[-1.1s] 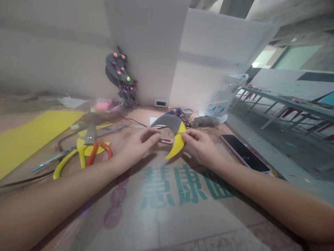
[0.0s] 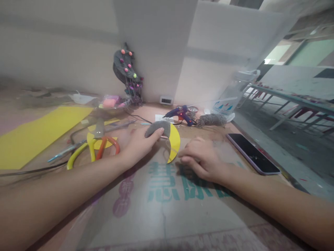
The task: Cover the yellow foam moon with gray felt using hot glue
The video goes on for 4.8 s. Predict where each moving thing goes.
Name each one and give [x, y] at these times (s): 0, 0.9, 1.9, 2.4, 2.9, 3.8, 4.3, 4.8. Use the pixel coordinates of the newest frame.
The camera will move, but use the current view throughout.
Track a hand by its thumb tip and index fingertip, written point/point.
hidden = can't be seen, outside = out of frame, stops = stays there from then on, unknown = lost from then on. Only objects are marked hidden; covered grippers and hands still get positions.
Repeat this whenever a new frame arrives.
yellow foam moon partly wrapped in gray yarn: [174, 136] [176, 141] [171, 144] [172, 139] [171, 141] stops
blue hot glue gun: [179, 114] [179, 114] [182, 111] [205, 123] [200, 145] [197, 147] stops
left hand: [161, 130]/[160, 137] [169, 135]/[166, 144] [163, 136]/[164, 141] [163, 132]/[164, 137] [163, 133]/[162, 140] [162, 134]/[162, 142] [162, 134]/[161, 145] [162, 133]/[160, 145]
right hand: [184, 158]/[180, 159] [176, 146]/[181, 155] [179, 117]/[180, 119] [197, 132]/[197, 137] [191, 153]/[193, 153] [188, 155]/[194, 155] [188, 156]/[194, 155] [187, 153]/[191, 152]

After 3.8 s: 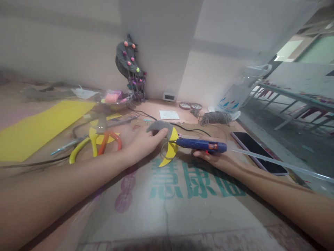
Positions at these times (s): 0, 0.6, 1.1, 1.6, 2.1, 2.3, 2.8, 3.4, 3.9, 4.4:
blue hot glue gun: [202, 145] [203, 145] [202, 144] [202, 146] [205, 143] [205, 142] [205, 143] [205, 140] [206, 139] [207, 138]
right hand: [192, 153]/[198, 153] [192, 153]/[197, 153] [191, 151]/[195, 150] [192, 152]/[197, 151] [194, 147]/[198, 150] [195, 147]/[199, 150] [194, 148]/[199, 150] [194, 145]/[199, 148] [194, 144]/[198, 145] [195, 141]/[197, 141]

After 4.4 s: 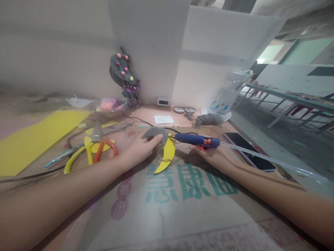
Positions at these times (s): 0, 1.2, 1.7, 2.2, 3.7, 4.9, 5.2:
blue hot glue gun: [198, 140] hidden [201, 141] [199, 138] [175, 112] stops

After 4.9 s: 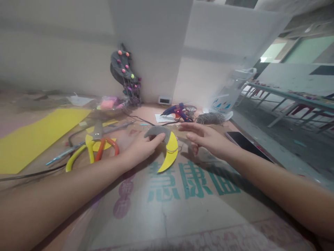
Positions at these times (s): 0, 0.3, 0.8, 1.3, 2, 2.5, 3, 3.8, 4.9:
yellow foam moon partly wrapped in gray yarn: [172, 143] [172, 143] [172, 144] [173, 150] [173, 150] [174, 154] [174, 156] [176, 157] [173, 155]
left hand: [164, 135]/[165, 138] [164, 134]/[164, 138] [164, 137]/[165, 141] [169, 142]/[169, 149] [168, 142]/[166, 150] [170, 146]/[168, 154] [171, 148]/[168, 155] [173, 150]/[173, 151] [174, 148]/[164, 156]
right hand: [185, 136]/[180, 126] [179, 152]/[175, 139] [181, 147]/[179, 148] [180, 145]/[180, 146] [184, 145]/[184, 146] [181, 145]/[181, 146] [181, 144]/[181, 145] [185, 138]/[178, 142] [177, 149]/[178, 151]

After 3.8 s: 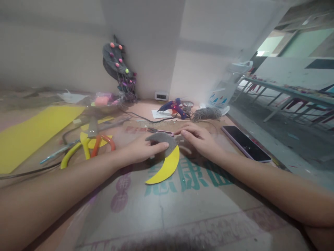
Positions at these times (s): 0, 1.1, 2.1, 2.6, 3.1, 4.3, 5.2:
yellow foam moon partly wrapped in gray yarn: [173, 152] [169, 150] [168, 149] [168, 148] [168, 144] [168, 147] [169, 150]
small pink-handled thread snips: [163, 132] [163, 132] [163, 132] [163, 132] [172, 129] [186, 122] [182, 144]
left hand: [169, 145]/[169, 146] [170, 143]/[161, 151] [171, 143]/[160, 150] [168, 138]/[157, 149] [168, 136]/[162, 142] [167, 136]/[160, 146] [168, 140]/[155, 151]
right hand: [181, 133]/[175, 137] [173, 144]/[175, 146] [175, 141]/[176, 143] [181, 132]/[176, 137] [179, 133]/[170, 128] [189, 127]/[184, 119] [185, 146]/[180, 141]

